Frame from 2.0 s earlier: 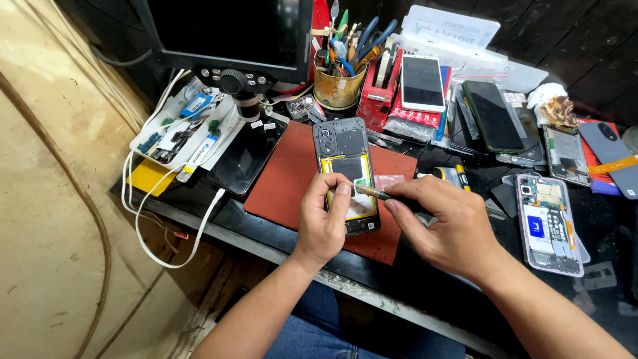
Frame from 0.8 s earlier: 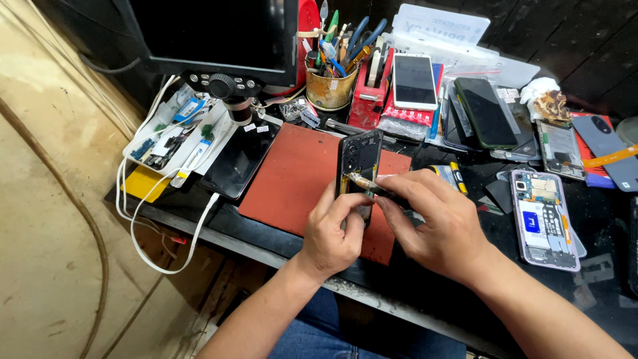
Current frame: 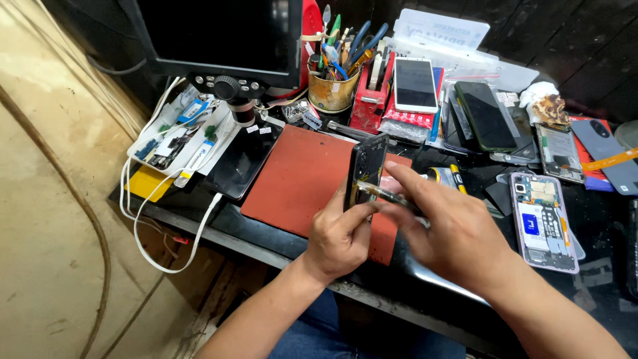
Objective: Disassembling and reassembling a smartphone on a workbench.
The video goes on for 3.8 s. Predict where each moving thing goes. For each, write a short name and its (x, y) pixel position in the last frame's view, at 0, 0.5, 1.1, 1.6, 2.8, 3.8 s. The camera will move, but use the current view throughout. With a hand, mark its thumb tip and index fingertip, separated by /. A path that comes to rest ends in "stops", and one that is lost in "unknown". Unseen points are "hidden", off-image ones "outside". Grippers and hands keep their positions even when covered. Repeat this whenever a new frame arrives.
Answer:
opened black smartphone with yellow-edged battery: (364, 179) (365, 180) (365, 180) (367, 179) (342, 179) (342, 179)
left hand: (357, 212)/(383, 203) (361, 212)/(384, 204) (364, 211)/(385, 203) (364, 211)/(382, 202) (345, 191)/(347, 190) (343, 192)/(354, 186)
right hand: (394, 206)/(390, 170) (397, 203)/(391, 174) (391, 204)/(386, 179) (393, 200)/(387, 184) (375, 200)/(371, 196) (387, 198)/(382, 190)

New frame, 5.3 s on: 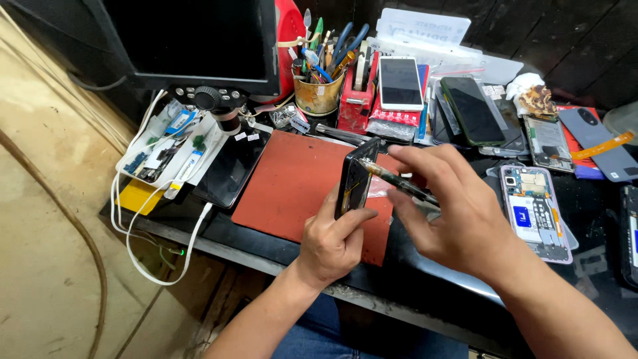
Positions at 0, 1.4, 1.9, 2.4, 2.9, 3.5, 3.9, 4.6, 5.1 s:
opened black smartphone with yellow-edged battery: (356, 182) (334, 183) (328, 185) stops
metal craft knife with dark handle: (401, 183) (381, 191) (364, 200) (362, 203) (362, 205) (364, 204) (367, 204) (367, 204) (377, 199)
left hand: (351, 218)/(373, 214) (333, 199)/(345, 187) (331, 191)/(337, 191) (329, 188)/(339, 185) (327, 187)/(335, 183) (326, 188)/(335, 184) (326, 187)/(336, 184) stops
right hand: (395, 190)/(396, 151) (375, 191)/(367, 178) (358, 202)/(354, 194) (356, 204)/(351, 198) (357, 204)/(353, 199) (357, 205)/(353, 199) (359, 204)/(356, 200) (358, 204)/(356, 200) (366, 199)/(365, 192)

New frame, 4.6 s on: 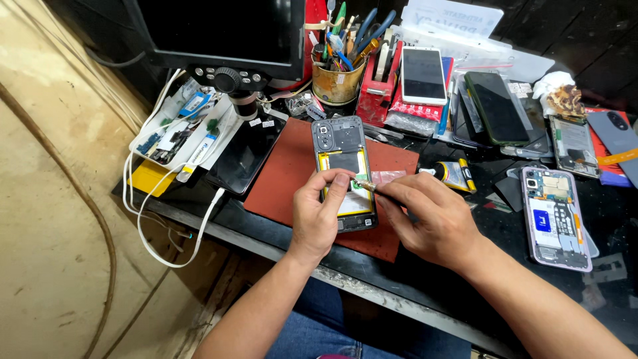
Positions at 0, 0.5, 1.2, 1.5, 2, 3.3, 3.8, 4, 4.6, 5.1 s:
opened black smartphone with yellow-edged battery: (344, 174) (346, 173) (369, 167) (372, 167) (381, 166) (382, 166) (356, 173) (353, 173) (351, 171) (360, 172)
metal craft knife with dark handle: (389, 196) (399, 192) (431, 157) (433, 155) (438, 153) (437, 152) (409, 185) (399, 191) (395, 190) (431, 155)
left hand: (346, 177)/(355, 176) (351, 179)/(357, 178) (378, 189)/(382, 188) (382, 191)/(385, 190) (394, 193)/(394, 192) (393, 194)/(394, 195) (357, 173)/(365, 175) (353, 171)/(362, 173) (353, 172)/(360, 172) (359, 189)/(375, 181)
right hand: (379, 196)/(377, 192) (387, 192)/(387, 185) (428, 158)/(421, 153) (429, 156)/(423, 150) (434, 154)/(434, 125) (430, 155)/(429, 131) (397, 186)/(392, 175) (389, 194)/(382, 185) (387, 193)/(382, 184) (426, 165)/(426, 152)

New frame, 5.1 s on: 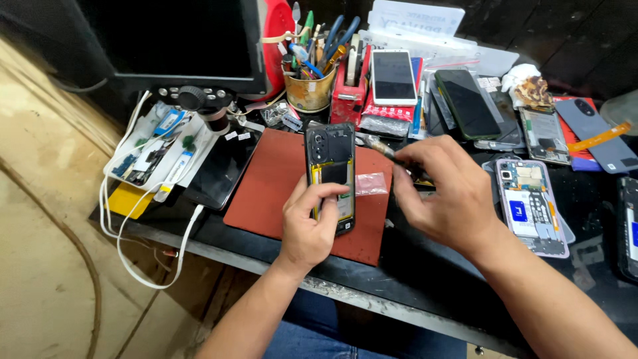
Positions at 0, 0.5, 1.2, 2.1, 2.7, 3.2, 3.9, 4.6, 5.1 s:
opened black smartphone with yellow-edged battery: (331, 178) (341, 181) (348, 179) (333, 183) (333, 184) (328, 182) (339, 182) (346, 181) (347, 181)
metal craft knife with dark handle: (397, 158) (403, 155) (400, 151) (377, 183) (373, 193) (369, 196) (403, 160) (403, 158) (400, 155)
left hand: (332, 195)/(347, 186) (339, 201)/(358, 197) (346, 207)/(367, 205) (339, 190)/(344, 182) (335, 190)/(341, 188) (330, 185)/(338, 181) (337, 202)/(358, 193) (343, 207)/(367, 201) (343, 208)/(366, 202)
right hand: (393, 167)/(391, 155) (402, 156)/(397, 150) (410, 158)/(403, 123) (382, 180)/(370, 173) (368, 192)/(358, 184) (364, 197)/(355, 187) (401, 160)/(397, 152) (401, 163)/(396, 134) (409, 157)/(401, 132)

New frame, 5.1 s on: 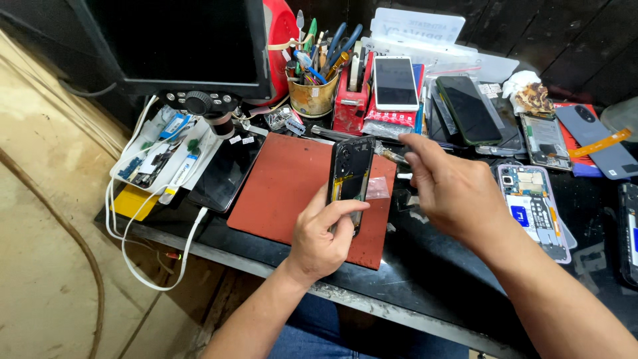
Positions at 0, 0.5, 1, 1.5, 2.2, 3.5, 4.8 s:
opened black smartphone with yellow-edged battery: (349, 185) (349, 186) (341, 191) (335, 190) (327, 186) (349, 185) (356, 183)
metal craft knife with dark handle: (401, 161) (403, 163) (390, 185) (363, 200) (363, 204) (380, 184) (388, 182)
left hand: (344, 213)/(368, 207) (345, 213)/(369, 207) (340, 202)/(352, 191) (340, 195)/(345, 193) (327, 188)/(334, 186) (344, 211)/(368, 203) (351, 216)/(377, 207)
right hand: (410, 163)/(402, 138) (400, 169)/(396, 141) (382, 183)/(372, 172) (358, 202)/(353, 191) (355, 205)/(350, 197) (382, 186)/(374, 185) (393, 190)/(387, 160)

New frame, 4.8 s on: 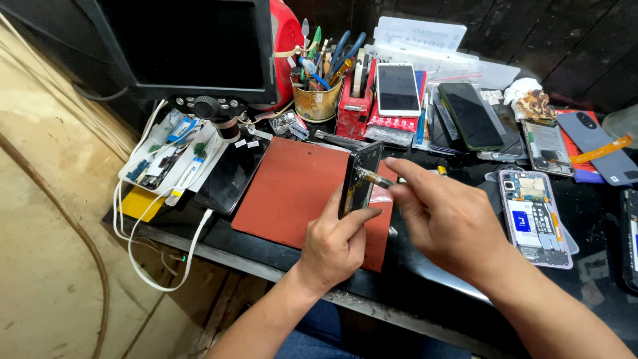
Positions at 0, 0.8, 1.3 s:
opened black smartphone with yellow-edged battery: (358, 186) (274, 198) (302, 189)
metal craft knife with dark handle: (389, 184) (391, 200) (363, 226)
left hand: (353, 218)/(378, 210) (269, 194)/(255, 162) (297, 182)/(286, 156)
right hand: (394, 192)/(387, 163) (392, 205)/(385, 181) (382, 204)/(382, 185)

